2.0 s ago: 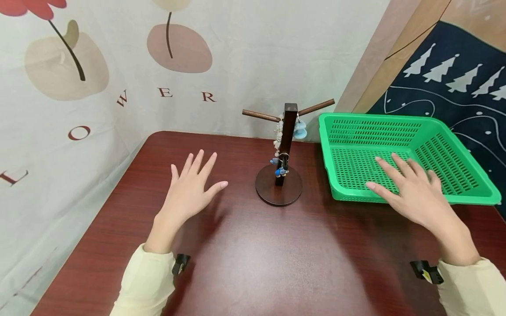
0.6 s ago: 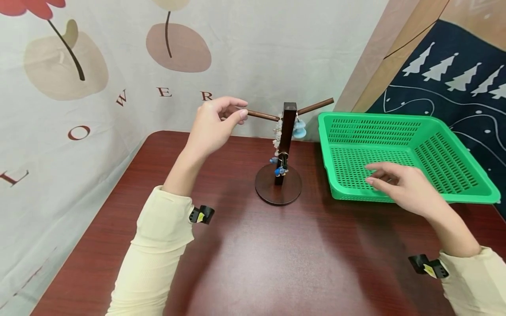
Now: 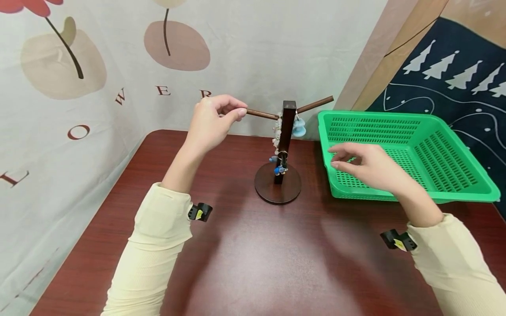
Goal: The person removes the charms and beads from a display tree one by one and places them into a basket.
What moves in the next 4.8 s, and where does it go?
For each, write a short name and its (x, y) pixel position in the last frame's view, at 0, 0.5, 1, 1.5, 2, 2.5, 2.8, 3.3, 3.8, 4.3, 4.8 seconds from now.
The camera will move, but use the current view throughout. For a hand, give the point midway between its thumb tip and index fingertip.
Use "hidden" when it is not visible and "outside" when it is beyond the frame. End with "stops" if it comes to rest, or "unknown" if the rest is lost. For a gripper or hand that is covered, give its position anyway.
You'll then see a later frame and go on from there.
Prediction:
small dark blue charm with key ring: (280, 169) (280, 169) (280, 169) (280, 170) (279, 169) (279, 168) (280, 170) (284, 175) (288, 177) (291, 178) (295, 180)
right hand: (323, 159) (288, 167) (280, 171) (280, 172) (280, 172) (279, 174) (280, 175) (286, 179) (291, 181) (295, 183) (298, 185)

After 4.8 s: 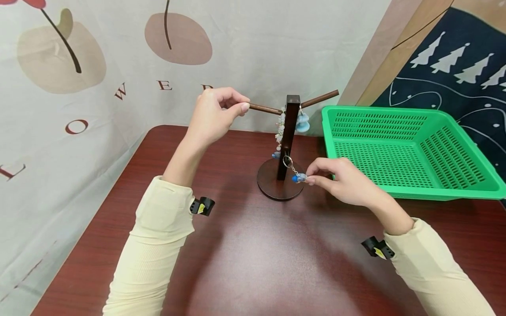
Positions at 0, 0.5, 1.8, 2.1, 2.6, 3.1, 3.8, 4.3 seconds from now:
small dark blue charm with key ring: (298, 177) (303, 179) (319, 171) (330, 160) (350, 144) (375, 132) (381, 140) (366, 161)
right hand: (301, 182) (306, 185) (322, 173) (333, 160) (353, 143) (376, 132) (382, 141) (382, 145)

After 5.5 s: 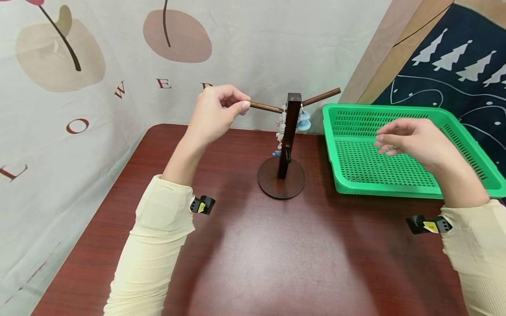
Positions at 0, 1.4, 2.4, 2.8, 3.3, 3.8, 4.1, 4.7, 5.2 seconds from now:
light blue figurine charm: (304, 121) (304, 121) (303, 122) (304, 122) (304, 122) (309, 121) (311, 121) (316, 118) (321, 115)
right hand: (368, 137) (322, 126) (297, 125) (296, 127) (299, 128) (302, 129) (304, 128) (309, 125) (314, 122)

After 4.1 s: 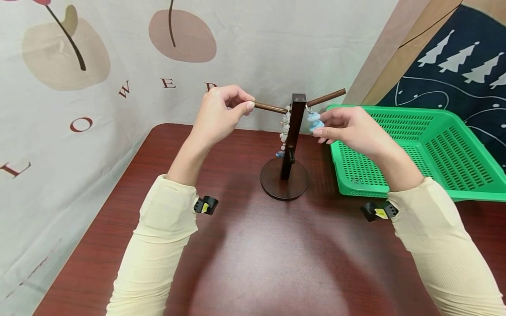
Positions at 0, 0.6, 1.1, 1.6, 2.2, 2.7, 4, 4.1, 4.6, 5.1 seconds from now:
light blue figurine charm: (315, 122) (320, 119) (326, 116) (331, 114) (340, 111) (346, 109) (358, 105) (359, 105) (368, 106) (380, 110)
right hand: (308, 129) (314, 125) (318, 123) (323, 121) (332, 118) (338, 117) (350, 114) (351, 114) (361, 114) (373, 118)

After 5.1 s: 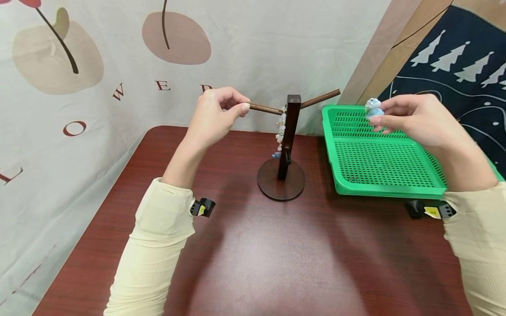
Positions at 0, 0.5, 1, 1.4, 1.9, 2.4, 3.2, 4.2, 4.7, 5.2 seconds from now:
light blue figurine charm: (374, 110) (386, 121) (392, 132) (389, 140) (346, 166) stops
right hand: (367, 118) (377, 128) (384, 139) (383, 146) (379, 146) (372, 143) (351, 127) (328, 96) stops

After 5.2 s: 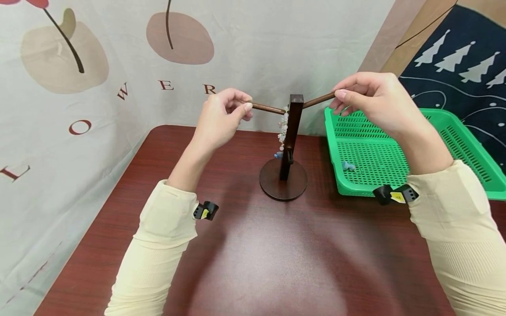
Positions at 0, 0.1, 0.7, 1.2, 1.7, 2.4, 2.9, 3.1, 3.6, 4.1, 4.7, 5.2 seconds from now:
left hand: (244, 105) (243, 106) (275, 150) (287, 161) (287, 161) (279, 159) (267, 153) (264, 150) (256, 143) (254, 138) stops

